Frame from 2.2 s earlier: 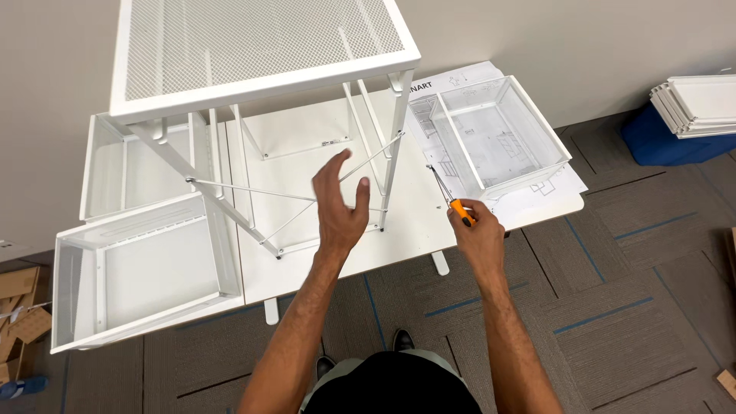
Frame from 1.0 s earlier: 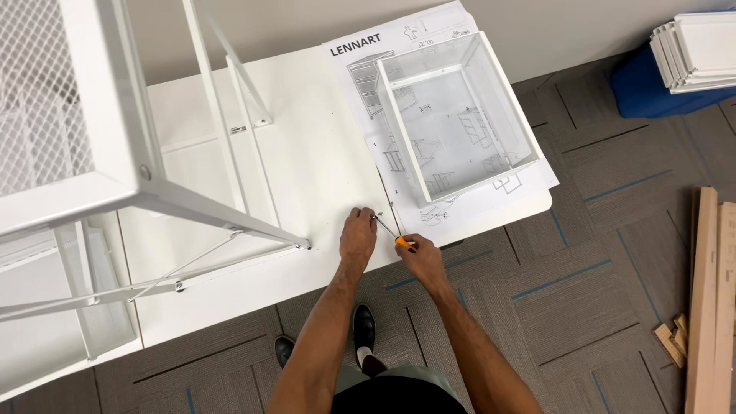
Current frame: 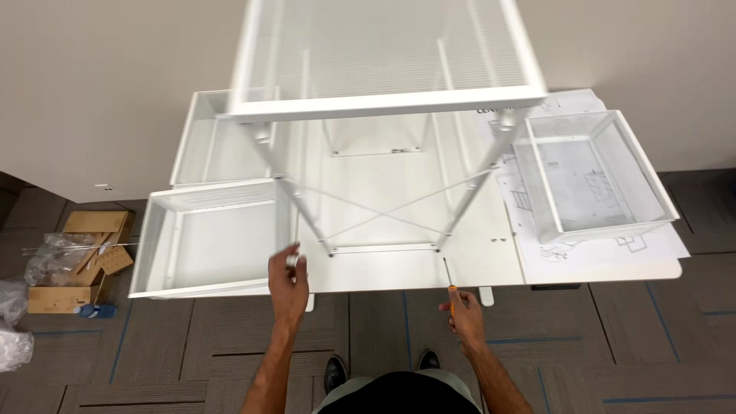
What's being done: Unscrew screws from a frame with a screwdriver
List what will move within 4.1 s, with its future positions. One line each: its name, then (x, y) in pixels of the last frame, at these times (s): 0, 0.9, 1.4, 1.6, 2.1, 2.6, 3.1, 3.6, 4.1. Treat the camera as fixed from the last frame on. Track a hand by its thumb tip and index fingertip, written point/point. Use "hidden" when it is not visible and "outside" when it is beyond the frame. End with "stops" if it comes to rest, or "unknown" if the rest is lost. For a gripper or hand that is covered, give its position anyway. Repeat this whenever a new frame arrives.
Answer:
orange-handled screwdriver: (452, 289) (293, 233) (288, 234) (288, 232) (276, 231) (268, 232) (278, 233) stops
left hand: (302, 257)/(298, 244) (303, 194)/(308, 174) (304, 195)/(310, 172) (301, 196)/(306, 175) (314, 202)/(317, 190) stops
right hand: (453, 289)/(451, 295) (287, 252)/(303, 235) (282, 252)/(298, 234) (282, 250)/(299, 232) (274, 249)/(286, 231) (272, 255)/(275, 227) (278, 267)/(298, 243) (282, 261)/(292, 236) (285, 263)/(302, 244)

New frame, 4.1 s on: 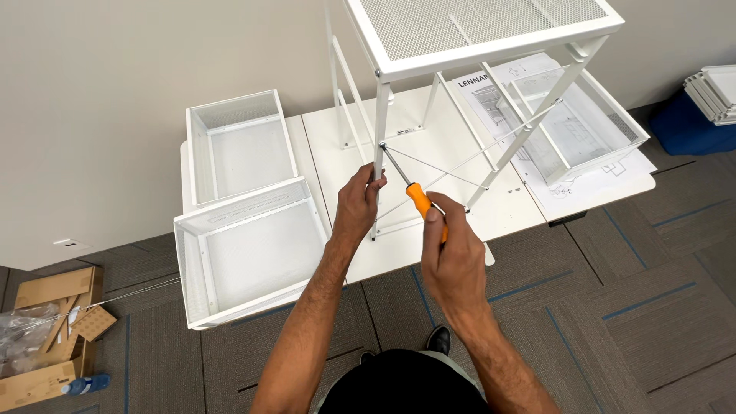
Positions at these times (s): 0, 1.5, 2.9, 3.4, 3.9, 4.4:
right hand: (434, 214)/(431, 199) (423, 227)/(415, 208) (429, 229)/(420, 202) (427, 236)/(435, 201) (423, 234)/(417, 210) (428, 237)/(424, 209)

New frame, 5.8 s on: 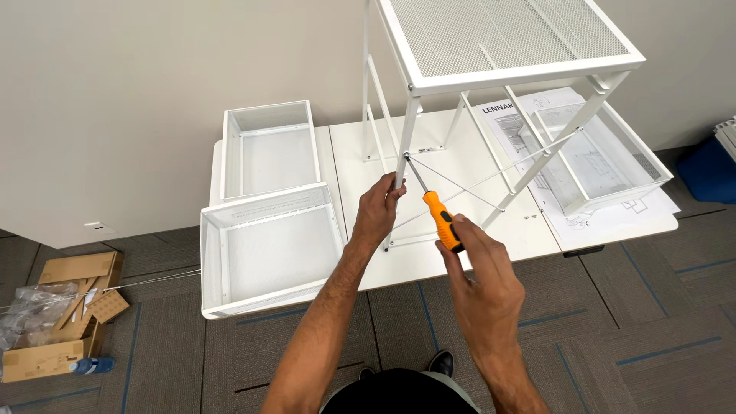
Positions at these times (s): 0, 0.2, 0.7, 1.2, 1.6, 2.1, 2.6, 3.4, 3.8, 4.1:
right hand: (442, 246)/(455, 221) (437, 247)/(446, 217) (437, 245)/(455, 221) (435, 247)/(433, 223) (432, 248)/(451, 223) (442, 242)/(458, 213) (435, 244)/(438, 220) (442, 242)/(448, 215) (448, 238)/(466, 217) (448, 237)/(462, 216)

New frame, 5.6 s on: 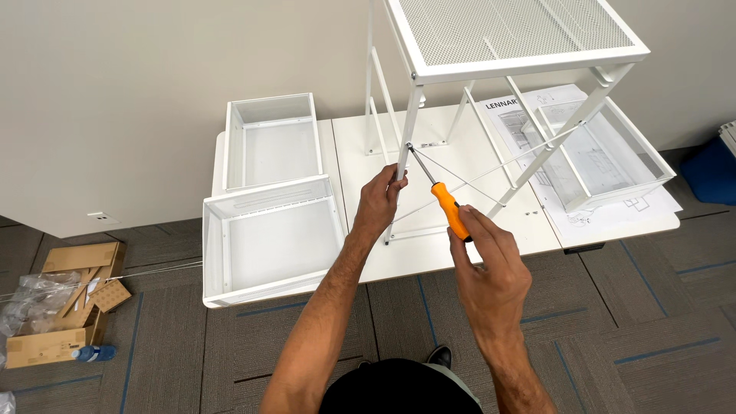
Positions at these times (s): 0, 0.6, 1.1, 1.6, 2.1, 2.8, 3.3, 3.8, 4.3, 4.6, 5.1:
right hand: (453, 230)/(464, 210) (454, 226)/(456, 202) (454, 228)/(457, 204) (450, 228)/(449, 207) (463, 225)/(468, 204) (453, 226)/(466, 201) (459, 226)/(478, 197) (463, 230)/(458, 207) (458, 231)/(461, 202) (453, 224)/(470, 196) (465, 230)/(459, 208)

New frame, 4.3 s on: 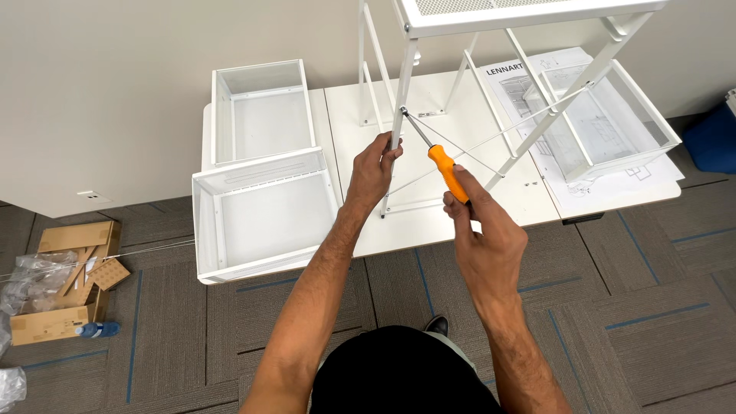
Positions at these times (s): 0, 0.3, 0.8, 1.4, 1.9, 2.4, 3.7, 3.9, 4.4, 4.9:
orange-handled screwdriver: (437, 153) (435, 156) (435, 155) (435, 154) (436, 155) (439, 158) (553, 203) (554, 202) (560, 198) (560, 207)
small metal screw: (404, 112) (402, 111) (402, 111) (400, 110) (402, 111) (402, 115) (532, 181) (532, 179) (522, 191) (519, 187)
left hand: (401, 149)/(399, 137) (400, 149)/(400, 137) (400, 148)/(399, 137) (399, 148)/(399, 136) (400, 148)/(399, 136) (399, 148)/(398, 136) (510, 218)/(507, 209) (517, 199)/(512, 190) (517, 200)/(513, 195) (508, 214)/(502, 207)
right hand: (453, 201)/(457, 170) (449, 194)/(466, 163) (461, 200)/(454, 177) (454, 193)/(451, 171) (461, 199)/(456, 177) (464, 202)/(462, 178) (568, 212)/(570, 210) (568, 209)/(568, 208) (575, 204)/(573, 204) (584, 214)/(568, 221)

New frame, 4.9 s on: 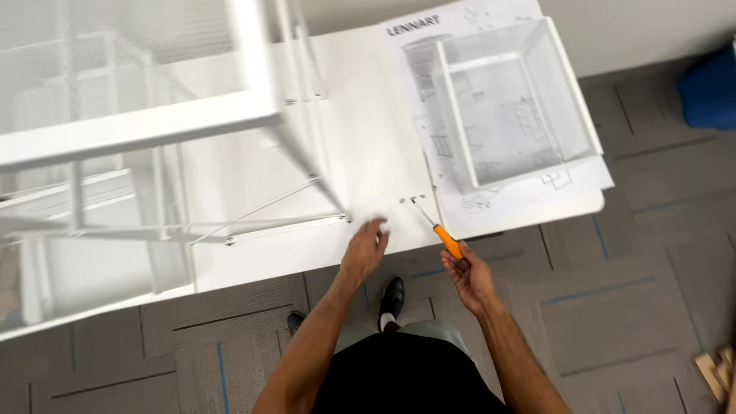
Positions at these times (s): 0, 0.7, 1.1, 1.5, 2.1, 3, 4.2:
orange-handled screwdriver: (440, 231) (287, 295) (223, 319) (222, 311) (221, 307) (208, 307) (241, 291)
left hand: (387, 232)/(385, 221) (169, 253)/(160, 215) (203, 252)/(211, 232) (234, 259)/(237, 240) (238, 250)/(244, 239) (250, 245)/(255, 235) (238, 250)/(245, 241)
right hand: (462, 244)/(449, 247) (283, 329)/(285, 308) (215, 348)/(225, 334) (213, 339)/(242, 320) (212, 333)/(240, 316) (207, 317)/(201, 315) (234, 302)/(247, 295)

